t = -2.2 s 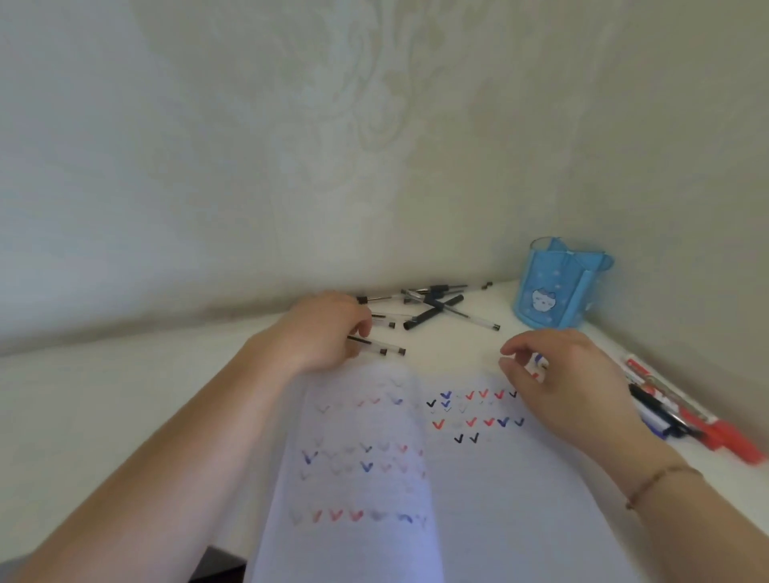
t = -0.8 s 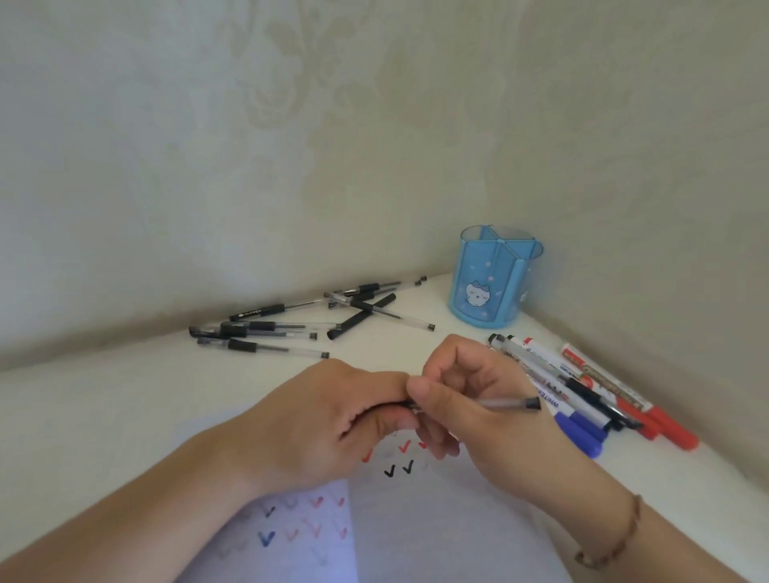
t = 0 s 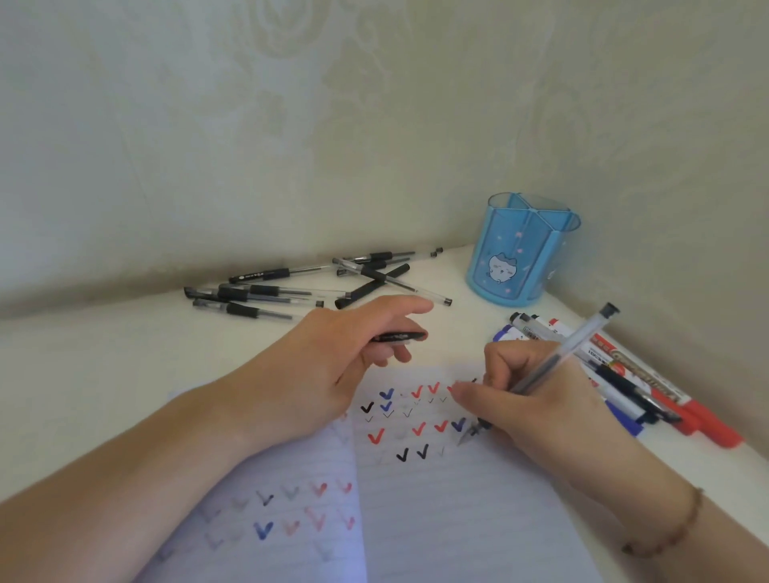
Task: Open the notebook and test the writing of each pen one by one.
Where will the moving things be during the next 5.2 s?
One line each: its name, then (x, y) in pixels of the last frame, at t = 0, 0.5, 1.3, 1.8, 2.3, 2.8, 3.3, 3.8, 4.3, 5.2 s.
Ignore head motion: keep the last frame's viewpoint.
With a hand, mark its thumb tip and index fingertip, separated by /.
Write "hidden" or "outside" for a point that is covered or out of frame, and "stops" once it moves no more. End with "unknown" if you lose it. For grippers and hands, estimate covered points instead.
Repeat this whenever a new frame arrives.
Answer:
clear gel pen with black grip: (537, 374) (535, 371) (550, 350) (512, 363) (560, 292) (579, 353) hidden hidden hidden hidden
clear gel pen with black grip: (258, 313) (258, 313) (258, 313) (258, 313) (258, 313) (275, 316) (430, 371) (501, 410) (548, 378) (545, 368)
left hand: (367, 340)/(431, 302) (413, 359)/(436, 333) (419, 350)/(436, 335) (417, 348)/(439, 340) (380, 333)/(383, 311) (280, 306)/(290, 304) (431, 365)/(438, 338) (448, 387)/(451, 409) (384, 336)/(425, 321) (411, 376)/(444, 342)
right hand: (449, 386)/(511, 407) (463, 398)/(506, 407) (503, 354)/(503, 350) (465, 366)/(463, 364) (554, 298)/(576, 345) (557, 355)/(591, 360) (460, 371)/(466, 347) (447, 377)/(478, 402) (446, 387)/(499, 412) (476, 392)/(522, 400)

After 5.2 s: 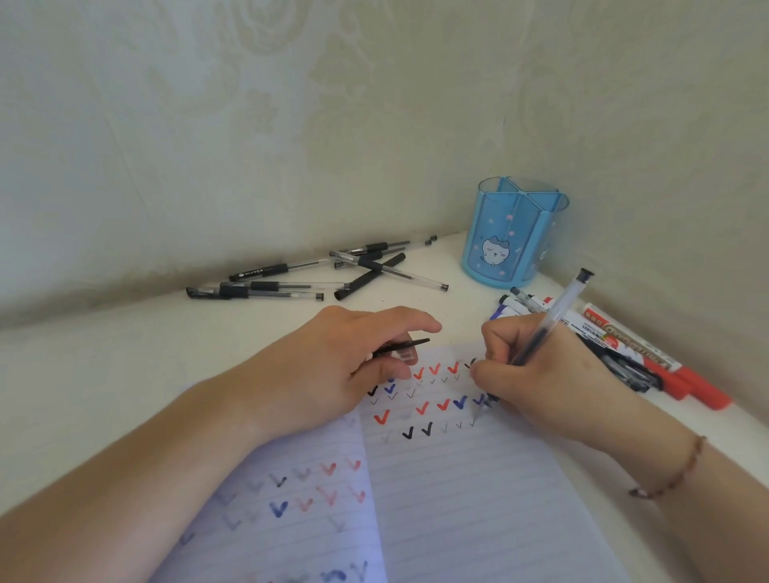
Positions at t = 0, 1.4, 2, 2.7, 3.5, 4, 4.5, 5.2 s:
clear gel pen with black grip: (537, 339) (505, 305) (580, 328) (562, 319) hidden hidden hidden hidden
clear gel pen with black grip: (255, 293) (255, 293) (278, 291) (275, 291) (450, 317) (539, 325) (545, 340) (543, 339)
left hand: (412, 357)/(442, 323) (451, 362)/(443, 312) (265, 289)/(287, 267) (286, 289)/(285, 284) (424, 328)/(409, 345) (423, 337)/(425, 338) (406, 356)/(439, 322) (407, 358)/(436, 344)
right hand: (475, 369)/(519, 373) (459, 331)/(449, 326) (560, 321)/(592, 337) (554, 309)/(573, 320) (493, 310)/(511, 311) (493, 322)/(455, 319) (474, 367)/(522, 376) (480, 368)/(526, 370)

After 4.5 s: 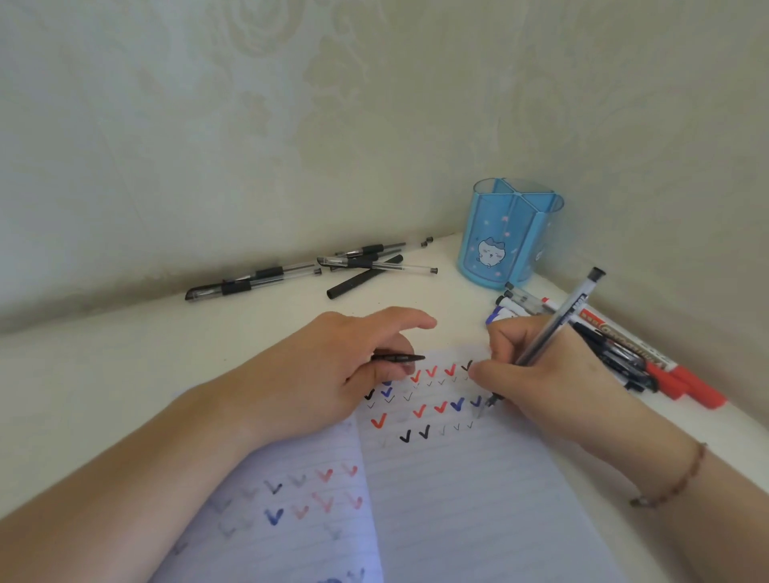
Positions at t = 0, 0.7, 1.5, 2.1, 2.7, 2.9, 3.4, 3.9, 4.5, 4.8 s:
clear gel pen with black grip: (542, 343) (539, 341) (494, 341) (590, 268) (550, 300) hidden hidden hidden hidden hidden
clear gel pen with black grip: (377, 266) (377, 266) (377, 266) (377, 266) (377, 266) (377, 266) (378, 269) (459, 356) (608, 329) (617, 392)
left hand: (403, 359)/(436, 324) (404, 361)/(433, 346) (425, 350)/(442, 304) (409, 338)/(407, 313) (390, 329)/(380, 333) (390, 325)/(374, 325) (386, 342)/(386, 317) (429, 352)/(445, 356) (383, 330)/(431, 312) (368, 349)/(437, 327)
right hand: (471, 369)/(519, 378) (477, 370)/(523, 372) (455, 353)/(454, 349) (574, 280)/(585, 270) (515, 290)/(516, 276) (412, 276)/(414, 256) (413, 264)/(421, 264) (422, 333)/(443, 345) (495, 344)/(526, 351) (489, 379)/(539, 403)

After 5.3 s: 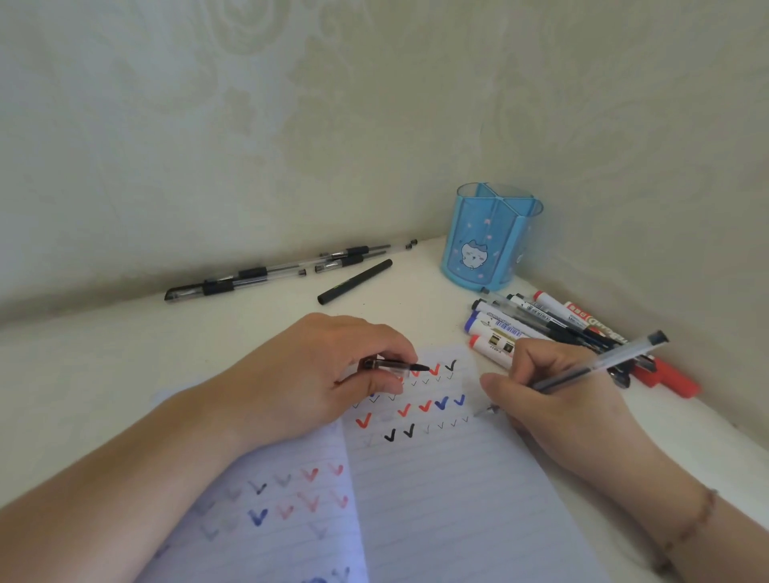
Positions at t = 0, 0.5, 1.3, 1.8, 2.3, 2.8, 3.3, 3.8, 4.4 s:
clear gel pen with black grip: (570, 376) (601, 375) (518, 393) (616, 283) (543, 326) (534, 321) hidden hidden hidden
clear gel pen with black grip: (237, 284) (237, 284) (237, 284) (237, 284) (237, 284) (241, 280) (456, 414) (475, 404) (527, 386)
left hand: (409, 380)/(421, 357) (412, 377)/(420, 355) (423, 378)/(431, 376) (408, 365)/(406, 321) (279, 295)/(265, 268) (234, 281)/(241, 281) (441, 408)/(440, 402) (427, 385)/(415, 396) (372, 419)/(375, 394)
right hand: (481, 376)/(525, 400) (483, 363)/(523, 381) (478, 415)/(473, 400) (595, 292)/(560, 305) (550, 347)/(551, 329) (548, 344)/(549, 334) (453, 415)/(484, 430) (461, 389)/(470, 417) (508, 364)/(474, 386)

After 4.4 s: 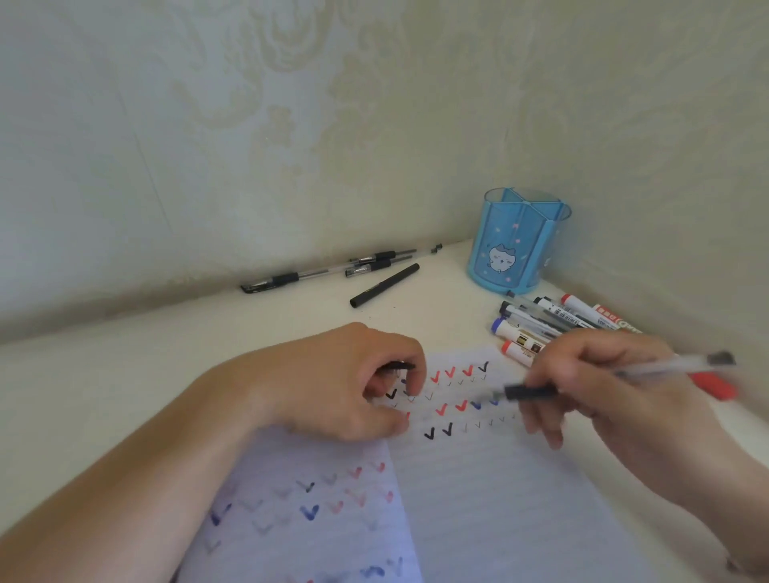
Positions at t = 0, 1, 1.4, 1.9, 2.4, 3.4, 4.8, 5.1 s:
clear gel pen with black grip: (595, 380) (490, 401) (514, 381) (543, 348) (512, 340) (602, 263) (634, 301) hidden
left hand: (413, 417)/(416, 393) (425, 387)/(422, 394) (418, 368)/(438, 353) (423, 344)/(442, 314) (413, 356)/(479, 278) (431, 484)/(424, 394) (370, 296)/(351, 280) (358, 273)/(361, 274)
right hand: (561, 362)/(519, 385) (407, 417)/(459, 441) (425, 385)/(471, 409) (505, 352)/(492, 349) (486, 346)/(466, 339) (518, 306)/(513, 315) (589, 312)/(580, 296) (574, 285)/(575, 272)

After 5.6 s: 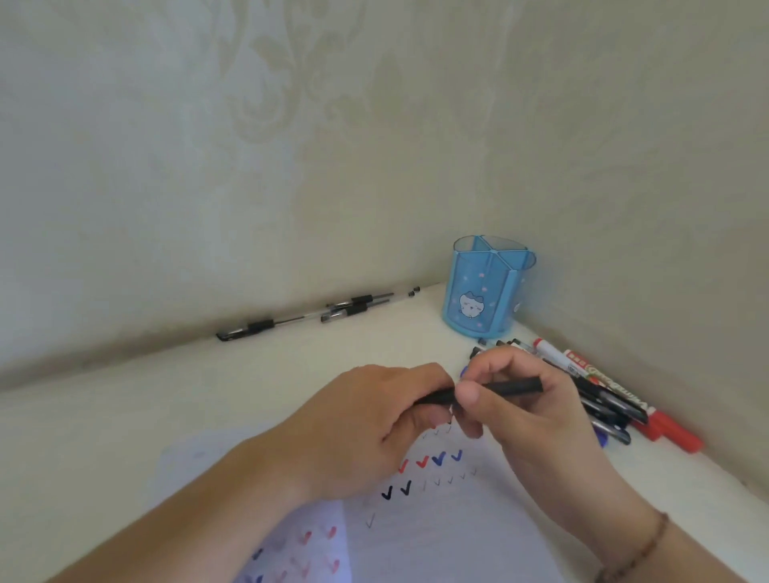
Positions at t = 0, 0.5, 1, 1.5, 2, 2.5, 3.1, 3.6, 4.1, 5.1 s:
solid black pen with gold tip: (471, 392) (520, 382) (470, 470) (463, 476) (499, 383) (475, 387) (462, 370) (260, 390) hidden hidden
left hand: (452, 405)/(457, 411) (416, 380)/(429, 377) (400, 371)/(419, 354) (407, 385)/(429, 373) (404, 364)/(412, 363) (432, 382)/(446, 371) (383, 327)/(399, 310) (3, 458)/(36, 406) unknown
right hand: (451, 396)/(465, 398) (501, 360)/(516, 370) (396, 464)/(449, 485) (392, 478)/(439, 486) (464, 396)/(465, 383) (467, 387)/(448, 374) (476, 364)/(437, 356) (239, 318)/(233, 389) unknown

